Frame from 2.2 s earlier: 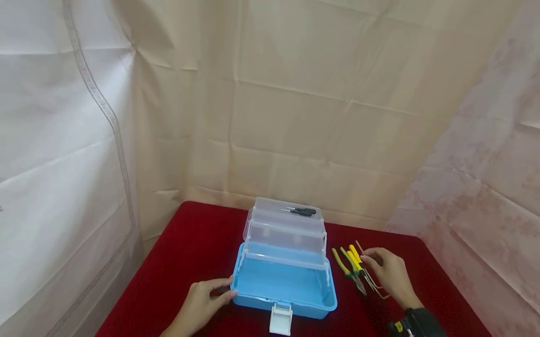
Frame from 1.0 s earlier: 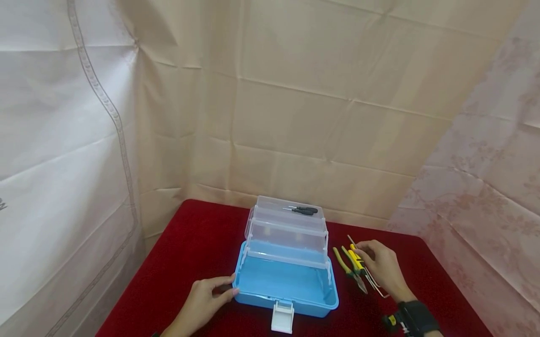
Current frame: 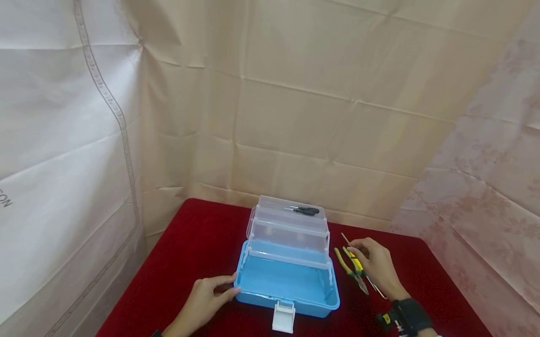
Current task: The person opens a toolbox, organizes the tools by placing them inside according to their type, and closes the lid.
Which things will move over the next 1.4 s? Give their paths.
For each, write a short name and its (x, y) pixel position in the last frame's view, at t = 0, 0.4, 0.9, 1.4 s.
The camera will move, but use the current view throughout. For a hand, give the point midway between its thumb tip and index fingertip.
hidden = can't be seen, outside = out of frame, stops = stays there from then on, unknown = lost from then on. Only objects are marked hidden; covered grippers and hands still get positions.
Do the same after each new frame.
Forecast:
large silver hex key: (348, 242) (345, 240) (341, 237) (337, 235)
right hand: (351, 249) (347, 248) (345, 244) (340, 241)

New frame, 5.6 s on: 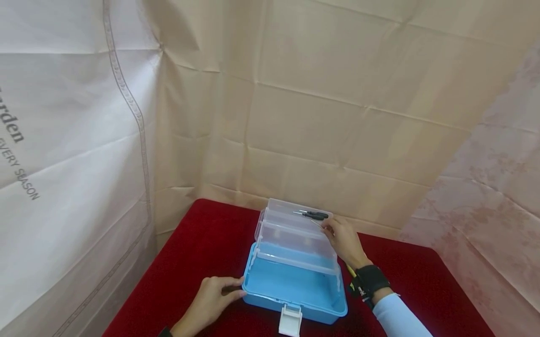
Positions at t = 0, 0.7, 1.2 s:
large silver hex key: (321, 223) (316, 229) (312, 231)

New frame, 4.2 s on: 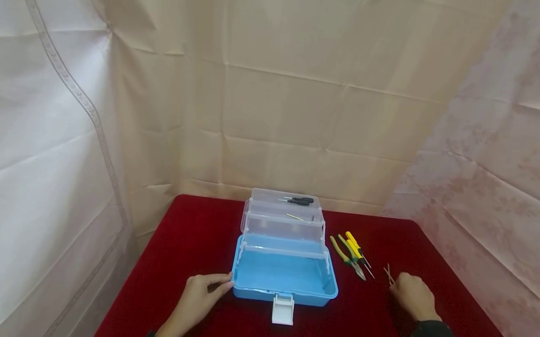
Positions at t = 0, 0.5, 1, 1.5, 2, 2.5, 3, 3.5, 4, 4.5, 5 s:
medium silver hex key: (390, 276) (383, 262) (374, 255) (371, 248) (363, 246) (360, 243) (357, 243) (356, 240) (355, 238) (352, 236) (348, 238)
right hand: (397, 290) (387, 271) (377, 261) (375, 255) (368, 251) (365, 249) (360, 247) (359, 245) (358, 244) (356, 243) (353, 244)

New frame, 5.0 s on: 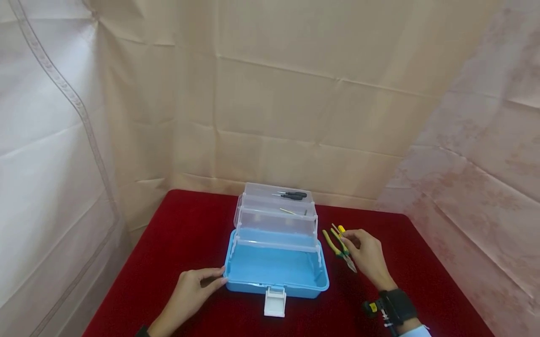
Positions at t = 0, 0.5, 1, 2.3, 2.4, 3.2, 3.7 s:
medium silver hex key: (339, 232) (335, 230) (333, 229) (328, 224) (326, 223) (322, 220) hidden
right hand: (344, 238) (339, 237) (337, 236) (332, 229) (330, 228) (325, 223) unknown

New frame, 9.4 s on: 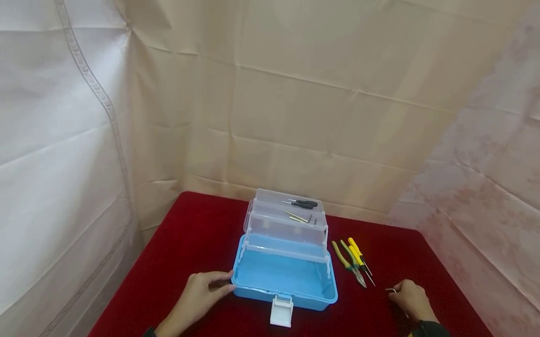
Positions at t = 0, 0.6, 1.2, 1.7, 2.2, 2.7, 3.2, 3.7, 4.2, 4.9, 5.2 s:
small silver hex key: (391, 290) (384, 281) (371, 269) (366, 262) (364, 258) (362, 255) (361, 252) (360, 249) (357, 245) (354, 241) (351, 239)
right hand: (393, 296) (384, 283) (373, 269) (367, 263) (367, 258) (366, 255) (366, 253) (365, 250) (362, 246) (357, 243) (354, 241)

